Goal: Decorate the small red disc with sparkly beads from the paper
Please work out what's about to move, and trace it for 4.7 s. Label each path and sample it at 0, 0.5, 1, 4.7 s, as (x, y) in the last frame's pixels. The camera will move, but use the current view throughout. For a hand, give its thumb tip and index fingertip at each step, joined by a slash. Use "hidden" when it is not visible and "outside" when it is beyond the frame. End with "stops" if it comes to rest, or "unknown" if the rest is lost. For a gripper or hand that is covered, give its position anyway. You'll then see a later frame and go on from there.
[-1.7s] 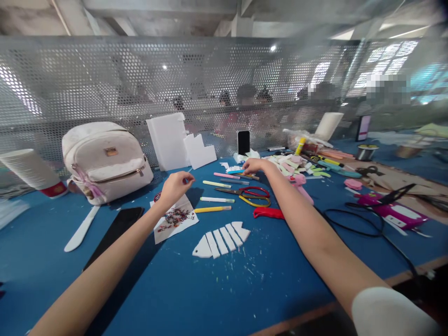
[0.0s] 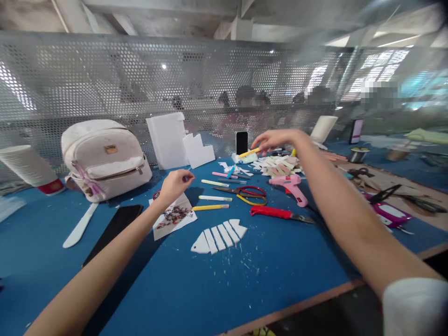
orange-yellow marker: (249, 152) (310, 145) hidden hidden
left hand: (192, 180)/(194, 181) (190, 180)/(193, 180) (191, 180)/(193, 181) (190, 172)/(195, 171)
right hand: (261, 150)/(253, 151) (315, 137)/(314, 143) (303, 127)/(303, 128) unknown

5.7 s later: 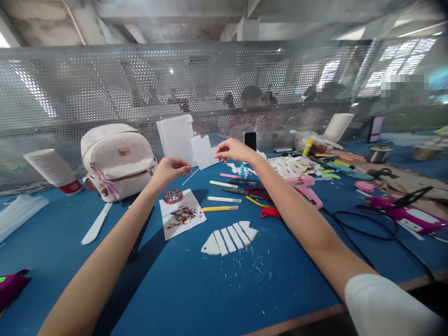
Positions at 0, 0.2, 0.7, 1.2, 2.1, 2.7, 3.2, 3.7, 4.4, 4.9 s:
left hand: (191, 168)/(191, 170) (186, 164)/(185, 167) (173, 171)/(175, 171) (172, 157)/(173, 158) (184, 164)/(185, 162) (186, 164)/(188, 160) (187, 162)/(189, 159) (199, 169)/(199, 165) (199, 169)/(195, 178) (194, 168)/(190, 177)
right hand: (216, 157)/(217, 159) (216, 158)/(217, 160) (217, 156)/(217, 158) (215, 160)/(216, 162) (205, 158)/(206, 161) (202, 161)/(202, 162) (200, 161)/(201, 162) (203, 172)/(202, 173) (202, 165)/(200, 163) (258, 188)/(254, 185)

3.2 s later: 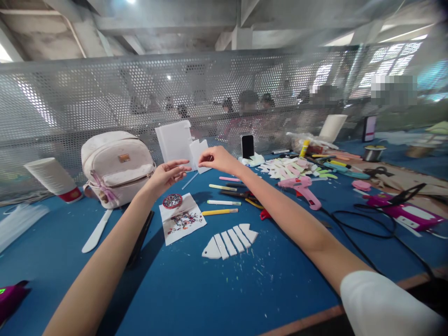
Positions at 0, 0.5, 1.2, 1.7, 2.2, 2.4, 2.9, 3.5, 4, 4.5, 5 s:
red and yellow scissors: (249, 197) (249, 197) (249, 197) (249, 197) (251, 196) (251, 196) (247, 176) (220, 187) (244, 180) (243, 192) (243, 196)
left hand: (185, 167)/(188, 164) (198, 174)/(198, 169) (198, 173)/(194, 183) (192, 173)/(189, 181) (194, 174)/(190, 183) (194, 174)/(190, 182) (194, 173)/(190, 182) (195, 171)/(193, 182) (192, 171)/(194, 179) (189, 169)/(193, 172) (191, 161)/(197, 157)
right hand: (199, 166)/(199, 167) (202, 176)/(201, 177) (201, 169)/(198, 167) (257, 190)/(252, 187) (267, 202)/(262, 198) (266, 200)/(263, 195) (243, 183)/(250, 178) (208, 182)/(224, 196) (237, 183)/(250, 185) (243, 196)/(247, 192) (192, 168)/(187, 165)

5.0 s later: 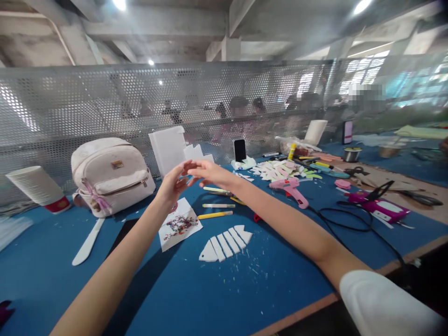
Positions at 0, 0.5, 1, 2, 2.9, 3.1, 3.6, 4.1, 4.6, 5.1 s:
left hand: (186, 166)/(192, 163) (189, 169)/(193, 168) (191, 175)/(191, 175) (195, 176)/(195, 178) (195, 178)/(191, 175) (198, 180)/(193, 175) (202, 182)/(195, 178) stops
right hand: (187, 173)/(183, 170) (185, 177)/(186, 177) (194, 172)/(194, 173) (196, 169)/(194, 166) (193, 179)/(194, 176) (194, 182)/(195, 175) (195, 183)/(196, 175) (199, 185)/(197, 177) stops

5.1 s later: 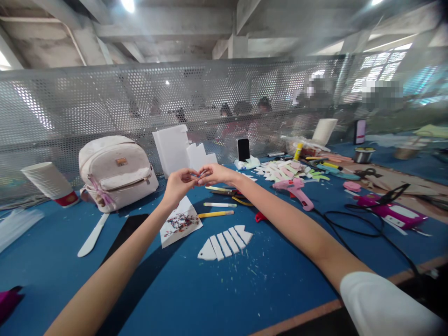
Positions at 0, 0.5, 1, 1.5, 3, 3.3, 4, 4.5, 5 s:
left hand: (201, 181)/(199, 176) (200, 178)/(198, 174) (200, 178)/(199, 175) (186, 165)/(179, 180) (190, 175)/(191, 175) (190, 175)/(191, 176) (194, 176)/(195, 178) (192, 175)/(193, 176) (191, 173)/(191, 174)
right hand: (198, 185)/(198, 177) (201, 183)/(196, 176) (198, 183)/(200, 185) (196, 180)/(200, 180) (193, 175)/(189, 180) (192, 175)/(189, 182) (188, 182)/(187, 191) (189, 186)/(188, 191) (191, 191)/(187, 192)

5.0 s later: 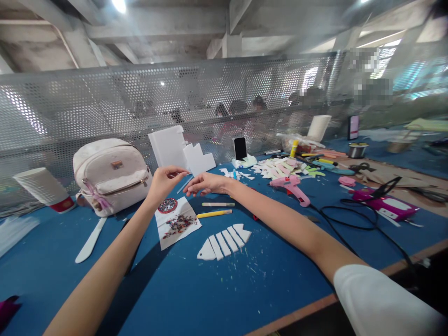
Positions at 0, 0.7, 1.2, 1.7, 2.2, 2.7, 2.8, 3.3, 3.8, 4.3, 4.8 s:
left hand: (187, 174)/(188, 174) (186, 171)/(186, 173) (184, 167)/(182, 172) (188, 173)/(188, 178) (188, 173)/(188, 176) (185, 169)/(183, 172) (183, 167)/(182, 172) (180, 168)/(180, 171) (187, 177)/(185, 181) (199, 222)/(199, 219) (202, 234)/(201, 226)
right hand: (188, 192)/(184, 193) (190, 182)/(189, 192) (193, 187)/(187, 191) (189, 170)/(186, 182) (187, 184)/(187, 187) (187, 185)/(188, 188) (187, 185)/(188, 188) (189, 183)/(188, 184) (190, 183)/(191, 190) (210, 217)/(207, 218) (211, 226)/(207, 226)

